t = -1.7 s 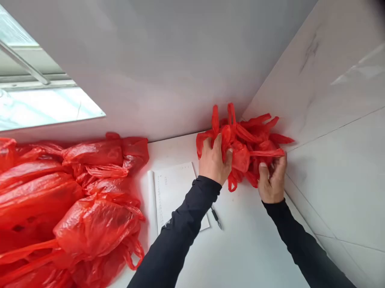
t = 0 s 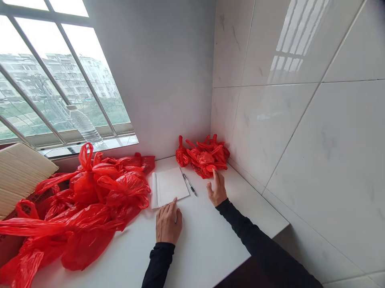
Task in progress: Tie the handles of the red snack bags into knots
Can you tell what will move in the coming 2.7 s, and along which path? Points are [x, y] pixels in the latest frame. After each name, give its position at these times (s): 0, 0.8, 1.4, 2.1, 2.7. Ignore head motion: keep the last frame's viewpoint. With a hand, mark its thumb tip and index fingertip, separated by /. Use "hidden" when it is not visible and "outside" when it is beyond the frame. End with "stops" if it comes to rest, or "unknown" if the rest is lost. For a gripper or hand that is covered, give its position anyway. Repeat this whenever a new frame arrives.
red plastic snack bag: hidden [200, 214] [197, 263] [195, 268] [199, 270]
left hand: [177, 209]/[178, 199] [182, 214]/[185, 199] [177, 277]/[182, 260] outside/[176, 268] outside/[174, 277]
right hand: [210, 182]/[213, 169] [212, 223]/[211, 211] [239, 266]/[237, 262] [214, 277]/[209, 268] [219, 268]/[214, 253]

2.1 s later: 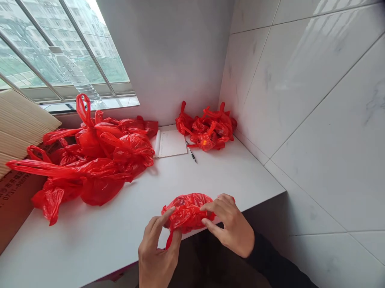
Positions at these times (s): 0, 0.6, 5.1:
red plastic snack bag: [191, 213] [194, 214] [191, 235]
left hand: [176, 227]/[174, 211] [168, 227]/[172, 217] unknown
right hand: [207, 220]/[204, 213] [213, 214]/[209, 203] [203, 208]/[195, 208]

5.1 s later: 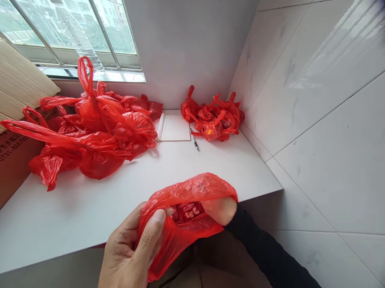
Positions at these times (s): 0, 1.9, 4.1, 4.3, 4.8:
red plastic snack bag: [186, 216] [180, 221] [191, 218] [198, 213] [213, 254]
right hand: [201, 193]/[192, 192] [228, 218]/[218, 201] [223, 238]/[226, 252] [247, 206]/[240, 203] unknown

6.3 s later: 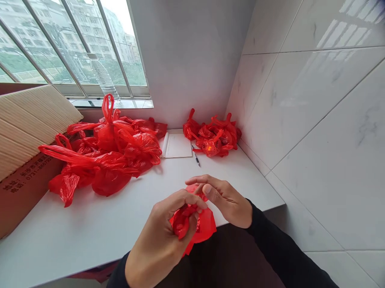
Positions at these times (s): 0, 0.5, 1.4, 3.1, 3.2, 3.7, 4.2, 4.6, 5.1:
red plastic snack bag: [194, 221] [195, 217] [195, 222] [89, 152] [90, 161] stops
red plastic snack bag: hidden hidden hidden hidden hidden hidden [207, 144] [182, 152] [171, 161]
left hand: [194, 214]/[205, 215] [179, 197]/[181, 193] [162, 204]/[172, 202] [71, 133]/[44, 130] [88, 142]/[65, 130] [175, 171]/[180, 169] [176, 172]/[181, 172] [168, 157]/[178, 156] [170, 160]/[170, 155]
right hand: [204, 188]/[187, 183] [201, 187]/[194, 190] [220, 187]/[219, 186] [211, 194]/[208, 196] [211, 193]/[207, 195] [211, 183]/[208, 184] [209, 147]/[209, 141] [198, 146]/[196, 145] [188, 158]/[188, 158]

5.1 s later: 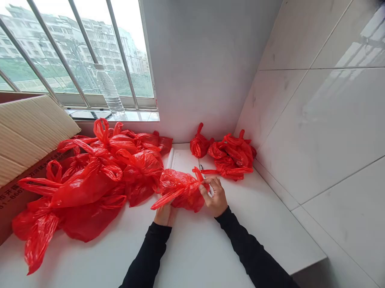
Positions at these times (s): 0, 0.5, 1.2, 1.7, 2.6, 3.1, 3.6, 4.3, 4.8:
red plastic snack bag: [180, 190] [185, 189] [188, 188] [189, 190] stops
left hand: [180, 190]/[179, 180] [183, 190]/[179, 181] [177, 185]/[178, 180] [176, 184]/[176, 179] [168, 185]/[174, 178] [167, 185]/[175, 177] [163, 184]/[171, 177] unknown
right hand: [202, 186]/[201, 186] [204, 186]/[202, 185] [209, 182]/[209, 183] [210, 182]/[210, 180] [218, 179]/[218, 178] [222, 178]/[225, 179] [228, 179]/[223, 192] [204, 196]/[205, 174] [204, 191]/[205, 171]

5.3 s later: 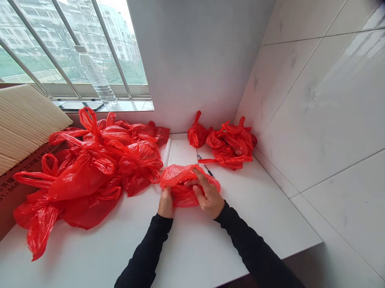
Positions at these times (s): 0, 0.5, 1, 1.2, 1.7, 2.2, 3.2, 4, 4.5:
left hand: [174, 178]/[177, 173] [161, 177]/[168, 171] [164, 177]/[171, 170] [162, 177]/[168, 169] [161, 176]/[171, 169] [161, 176]/[170, 169] [164, 177]/[175, 168] [163, 177]/[174, 170] [171, 179]/[177, 172]
right hand: [195, 190]/[191, 171] [198, 190]/[194, 189] [196, 195]/[198, 198] [197, 189]/[199, 198] [200, 185]/[198, 173] [199, 188]/[195, 183] [199, 187]/[193, 181] [192, 187]/[191, 182] [193, 186]/[191, 178]

